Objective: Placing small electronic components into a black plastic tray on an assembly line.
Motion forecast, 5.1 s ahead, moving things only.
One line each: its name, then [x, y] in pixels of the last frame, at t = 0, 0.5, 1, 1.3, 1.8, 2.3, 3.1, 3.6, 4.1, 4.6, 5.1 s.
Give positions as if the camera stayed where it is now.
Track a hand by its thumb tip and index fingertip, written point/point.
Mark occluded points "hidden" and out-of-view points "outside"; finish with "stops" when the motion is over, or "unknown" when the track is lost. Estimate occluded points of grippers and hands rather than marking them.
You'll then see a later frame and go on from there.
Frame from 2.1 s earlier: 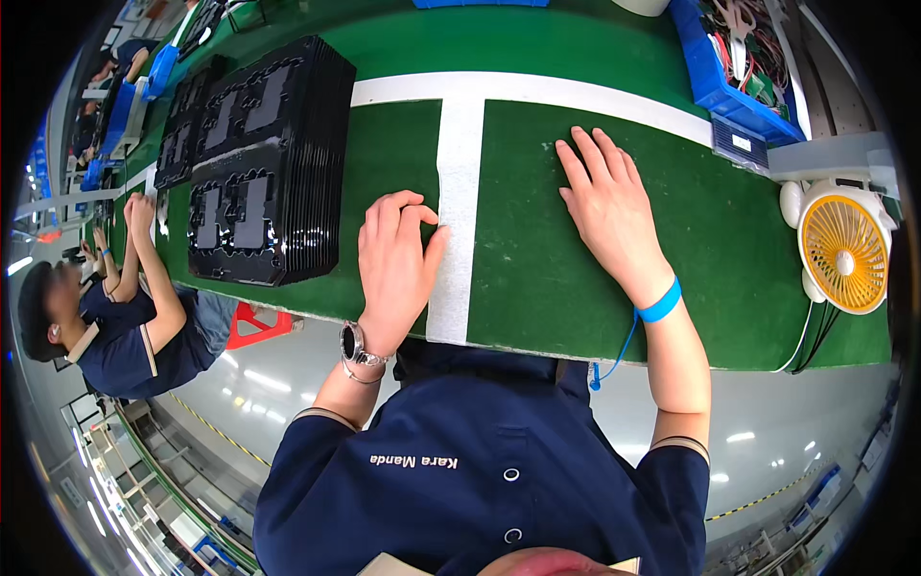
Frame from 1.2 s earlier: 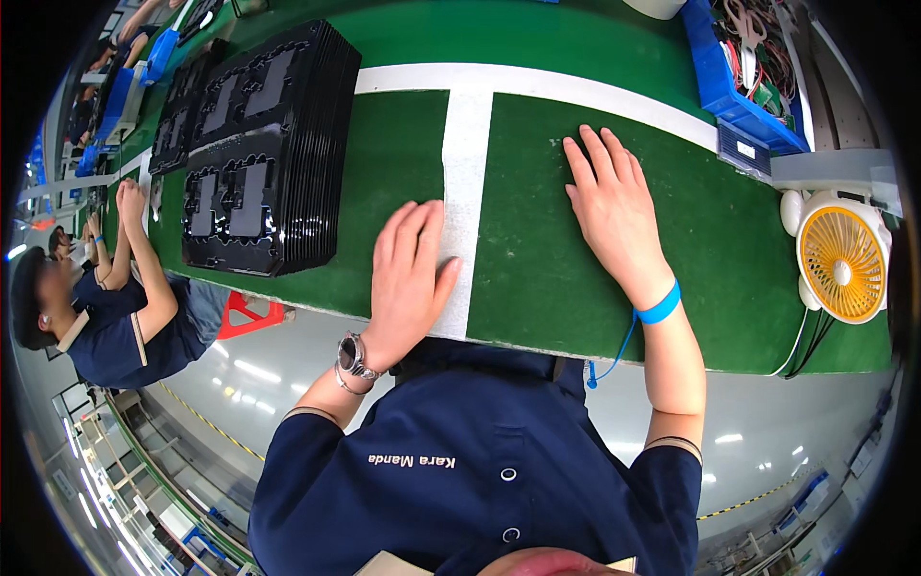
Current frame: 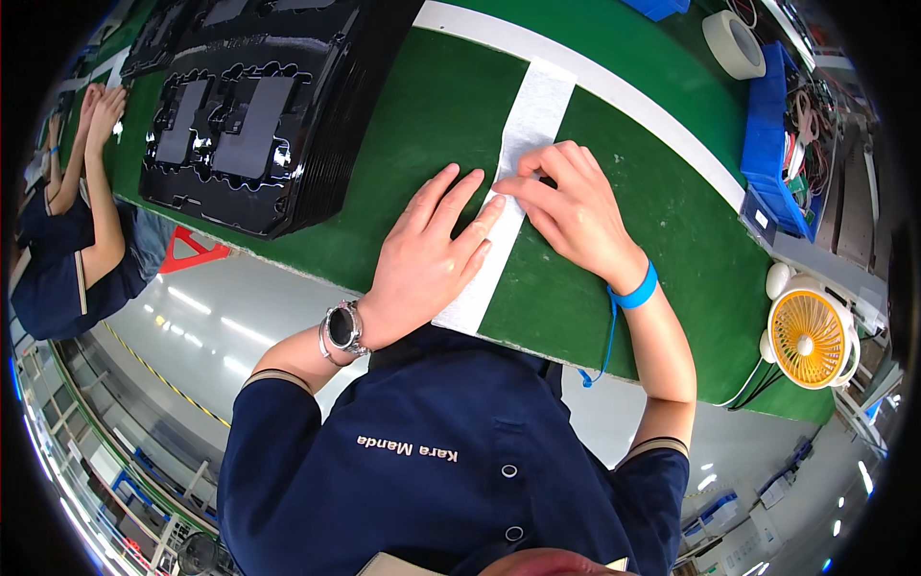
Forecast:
left hand: [481, 244]/[500, 204] [467, 239]/[482, 203] [463, 240]/[482, 206] [461, 242]/[484, 210] [462, 240]/[483, 210] [462, 240]/[483, 210] [463, 238]/[484, 209] [463, 238]/[484, 210] [462, 239]/[483, 209] [463, 238]/[484, 209] [469, 228]/[478, 195]
right hand: [531, 205]/[509, 189] [528, 203]/[505, 192] [530, 205]/[509, 195] [529, 207]/[502, 197] [523, 203]/[498, 196] [531, 201]/[507, 188] [526, 202]/[505, 191] [532, 205]/[503, 193] [525, 201]/[497, 191] [514, 199]/[498, 194] [557, 160]/[550, 163]

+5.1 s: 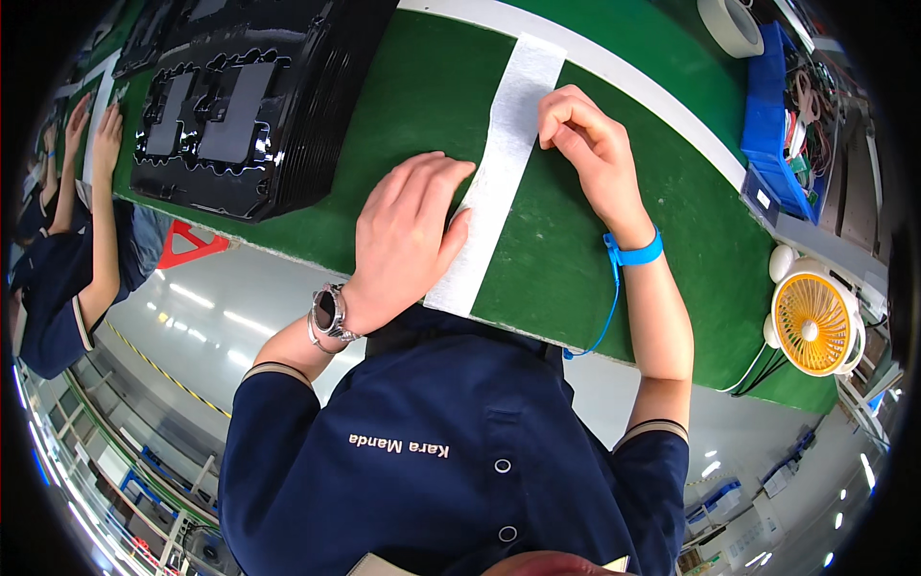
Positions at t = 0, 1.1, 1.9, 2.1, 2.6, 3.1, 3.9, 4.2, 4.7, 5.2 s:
left hand: [460, 208]/[468, 173] [459, 161]/[454, 165] [481, 147]/[490, 89] [476, 140]/[496, 86] [475, 116]/[505, 67] [491, 118]/[506, 70] [470, 113]/[511, 70] [487, 115]/[506, 67] [479, 141]/[493, 83] [482, 153]/[498, 93]

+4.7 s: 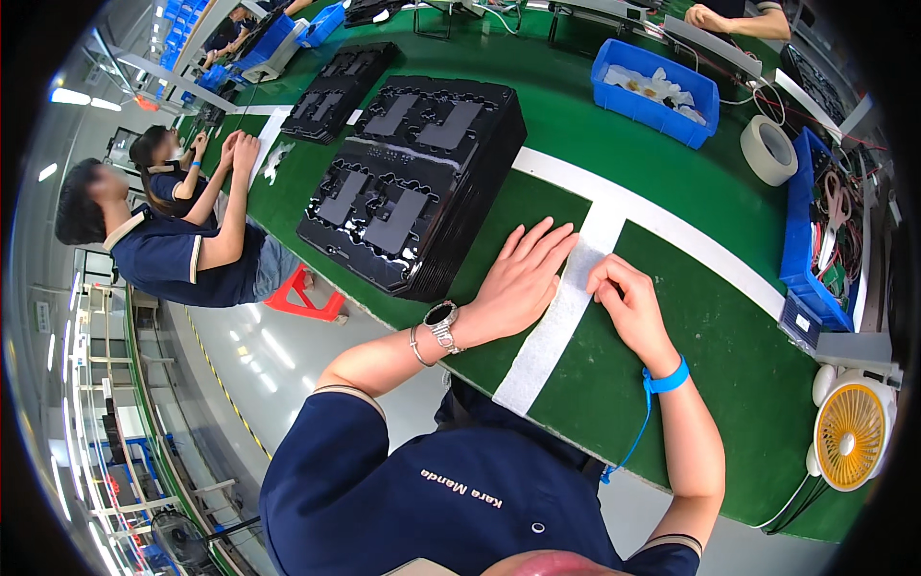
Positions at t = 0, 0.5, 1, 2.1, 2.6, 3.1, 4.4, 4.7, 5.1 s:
left hand: [560, 282]/[574, 236] [562, 292]/[577, 244] [562, 311]/[574, 252] [541, 322]/[566, 277] [532, 297]/[552, 252] [530, 308]/[549, 256] [532, 308]/[527, 302] stops

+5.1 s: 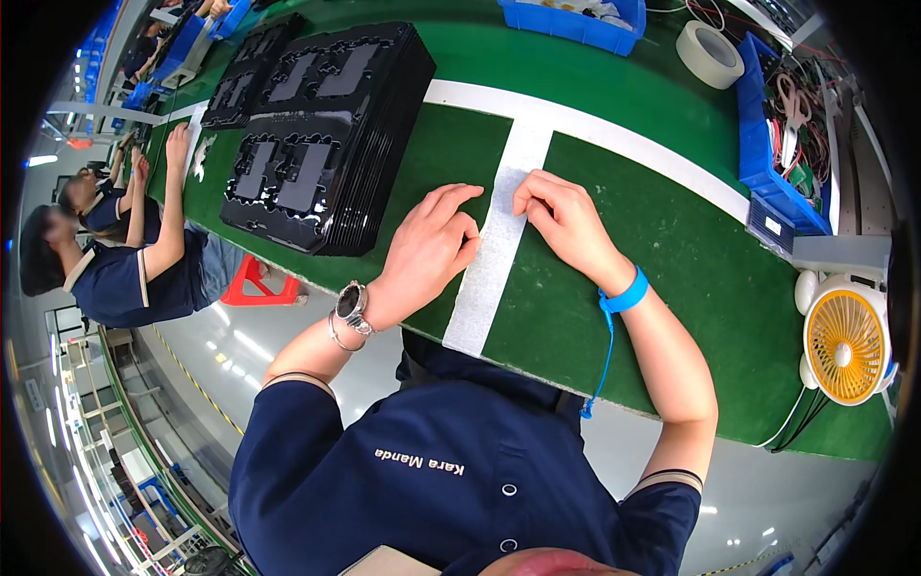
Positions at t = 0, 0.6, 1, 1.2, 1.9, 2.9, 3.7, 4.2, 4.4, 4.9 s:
left hand: [472, 243]/[465, 237] [468, 238]/[460, 233] [470, 239]/[463, 235] [470, 242]/[465, 236] [473, 243]/[465, 237] [465, 251]/[461, 248] [466, 240]/[457, 182] [492, 222]/[481, 160] [504, 217]/[501, 160] [512, 174]/[528, 126]
right hand: [533, 206]/[523, 206] [532, 206]/[523, 206] [532, 206]/[523, 207] [532, 207]/[523, 207] [531, 207]/[522, 207] [533, 207]/[524, 207] [532, 208]/[523, 209] [537, 209]/[528, 209] [541, 210]/[536, 210] [547, 212]/[542, 213]

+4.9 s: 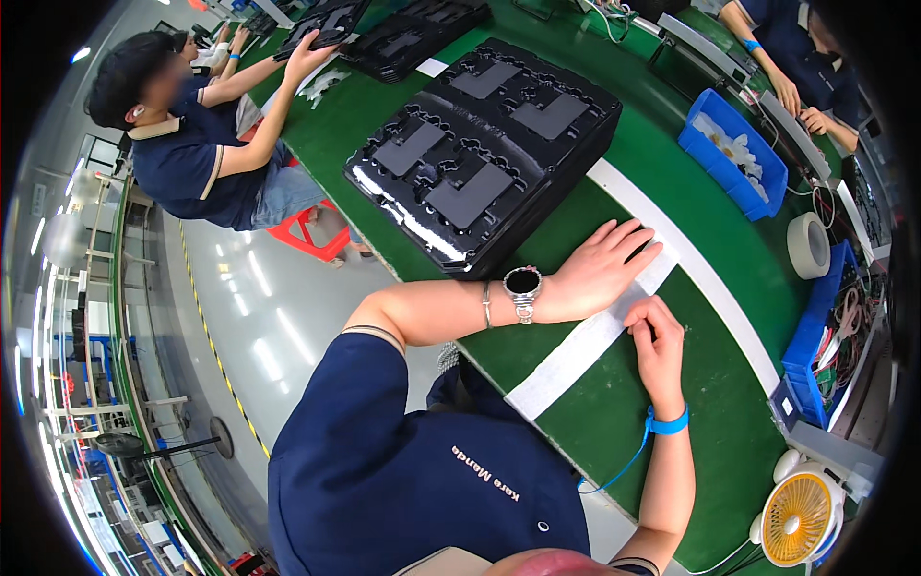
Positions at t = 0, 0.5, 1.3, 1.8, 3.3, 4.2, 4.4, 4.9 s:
left hand: [621, 275]/[656, 243] [619, 250]/[644, 222] [643, 283]/[662, 268] [643, 304]/[660, 297] [630, 316]/[649, 293] [628, 325]/[647, 294] [629, 327]/[647, 295] [634, 329]/[645, 296]
right hand: [636, 323]/[633, 323] [630, 322]/[623, 320] [622, 324]/[618, 322] [620, 322]/[620, 316] [587, 352]/[613, 304] [588, 359]/[595, 328] [589, 363]/[594, 332] [590, 369]/[586, 337]

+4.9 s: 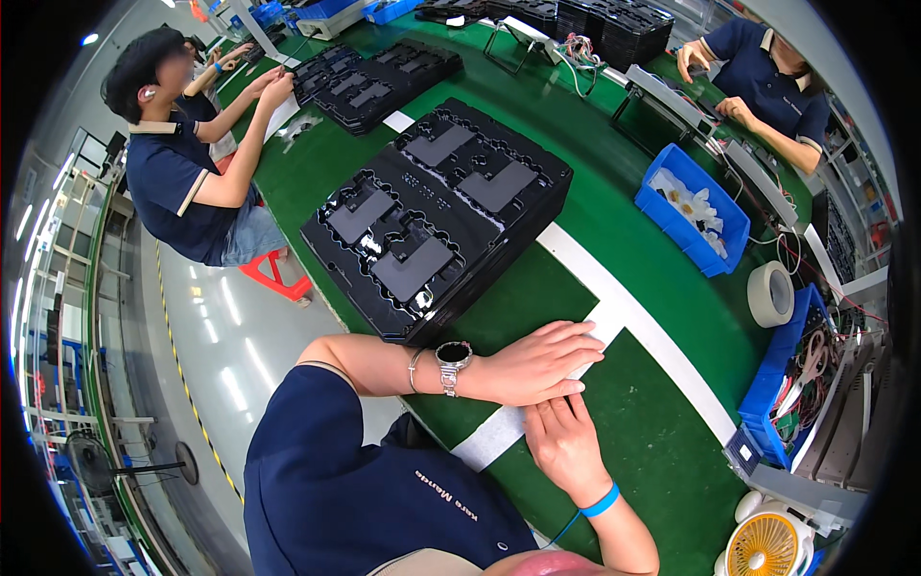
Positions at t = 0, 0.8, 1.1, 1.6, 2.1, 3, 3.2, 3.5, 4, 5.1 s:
left hand: [580, 390]/[593, 357] [577, 391]/[594, 357] [580, 392]/[594, 357] [579, 392]/[595, 356] [576, 391]/[597, 352] [577, 392]/[595, 354] [578, 392]/[594, 357] [578, 391]/[595, 357] [576, 389]/[595, 356] [575, 370]/[599, 343]
right hand: [535, 427]/[531, 397] [541, 420]/[535, 396] [544, 413]/[543, 390] [540, 410]/[549, 380] [543, 404]/[562, 362] [532, 415]/[553, 375] [527, 425]/[542, 387] [527, 429]/[534, 396] [523, 432]/[523, 397] [528, 426]/[534, 389]

